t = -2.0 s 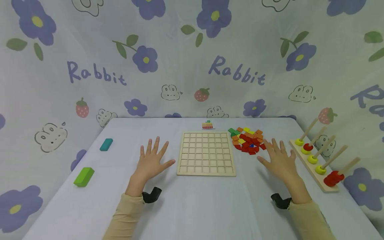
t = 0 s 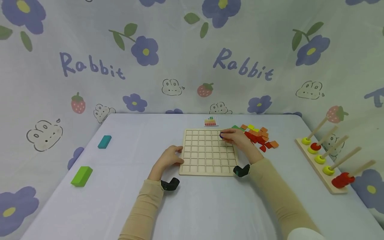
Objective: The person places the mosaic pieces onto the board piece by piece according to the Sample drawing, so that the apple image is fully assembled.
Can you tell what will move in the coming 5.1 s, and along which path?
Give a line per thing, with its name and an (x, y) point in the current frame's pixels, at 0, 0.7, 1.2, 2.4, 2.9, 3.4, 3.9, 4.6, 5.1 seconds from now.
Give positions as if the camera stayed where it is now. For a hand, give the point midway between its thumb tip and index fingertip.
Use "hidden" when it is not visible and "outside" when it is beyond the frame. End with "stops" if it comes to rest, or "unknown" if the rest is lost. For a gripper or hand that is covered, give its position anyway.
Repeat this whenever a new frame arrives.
dark blue mosaic piece: (221, 136) (201, 137) stops
green quarter-circle mosaic piece: (237, 133) (237, 133) (237, 133) (237, 133) (237, 133) (239, 130) (218, 125) (208, 133) (208, 133)
right hand: (219, 133) (198, 135) (198, 137) (234, 128) (235, 135) (235, 130) (215, 124) (206, 131) (206, 132)

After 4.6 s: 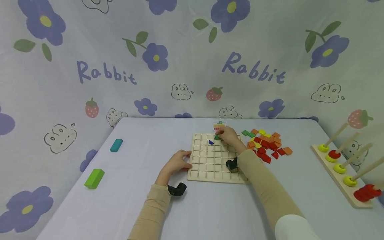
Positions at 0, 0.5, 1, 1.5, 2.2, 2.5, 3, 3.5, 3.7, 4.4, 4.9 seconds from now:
green square mosaic piece: (245, 133) (245, 133) (245, 132) (245, 132) (240, 128) (230, 133) (224, 137) stops
right hand: (215, 136) (215, 136) (235, 130) (243, 131) (237, 126) (229, 130) (222, 135) (222, 136) (227, 133) (262, 148) (261, 149)

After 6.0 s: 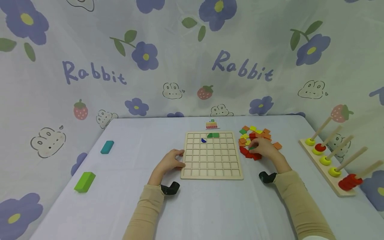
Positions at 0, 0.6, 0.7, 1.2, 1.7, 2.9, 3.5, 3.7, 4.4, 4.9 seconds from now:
green quarter-circle mosaic piece: (251, 148) (241, 141) (237, 140) (219, 137) (216, 140) stops
right hand: (247, 151) (238, 137) (235, 136) (219, 134) (215, 138) (222, 132) (240, 130) (241, 130) (240, 133) (241, 133)

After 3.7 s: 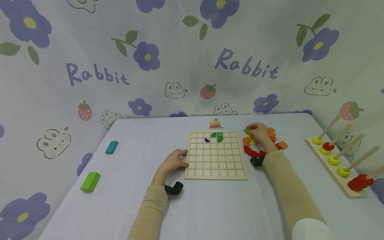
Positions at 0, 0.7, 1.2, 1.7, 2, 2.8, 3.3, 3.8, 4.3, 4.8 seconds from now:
green quarter-circle mosaic piece: (247, 130) (247, 132) (247, 132) (242, 130) (229, 130) (213, 138) stops
right hand: (245, 129) (244, 132) (245, 133) (240, 131) (227, 130) (211, 138) (211, 139) (235, 132) (248, 138) (246, 137)

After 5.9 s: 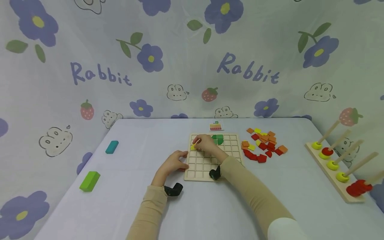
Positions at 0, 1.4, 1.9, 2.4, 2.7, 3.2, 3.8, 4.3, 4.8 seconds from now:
yellow square mosaic piece: (251, 147) (251, 147) (251, 147) (252, 147) (252, 145) (220, 143) (200, 147) stops
right hand: (190, 147) (206, 140) (243, 141) (250, 149) (250, 145) (219, 142) (198, 146) (197, 148) (229, 136)

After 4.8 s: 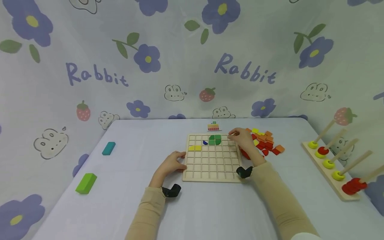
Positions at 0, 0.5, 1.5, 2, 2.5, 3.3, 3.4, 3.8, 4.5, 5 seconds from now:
yellow square mosaic piece: (256, 142) (256, 144) (247, 140) (212, 146) (205, 148) stops
yellow square mosaic piece: (242, 147) (242, 147) (242, 147) (242, 147) (242, 147) (242, 147) (242, 147) (242, 147) (246, 138) (216, 143)
right hand: (226, 136) (254, 143) (243, 140) (207, 143) (200, 146) (219, 139) (227, 138) (243, 142) (242, 138) (214, 142)

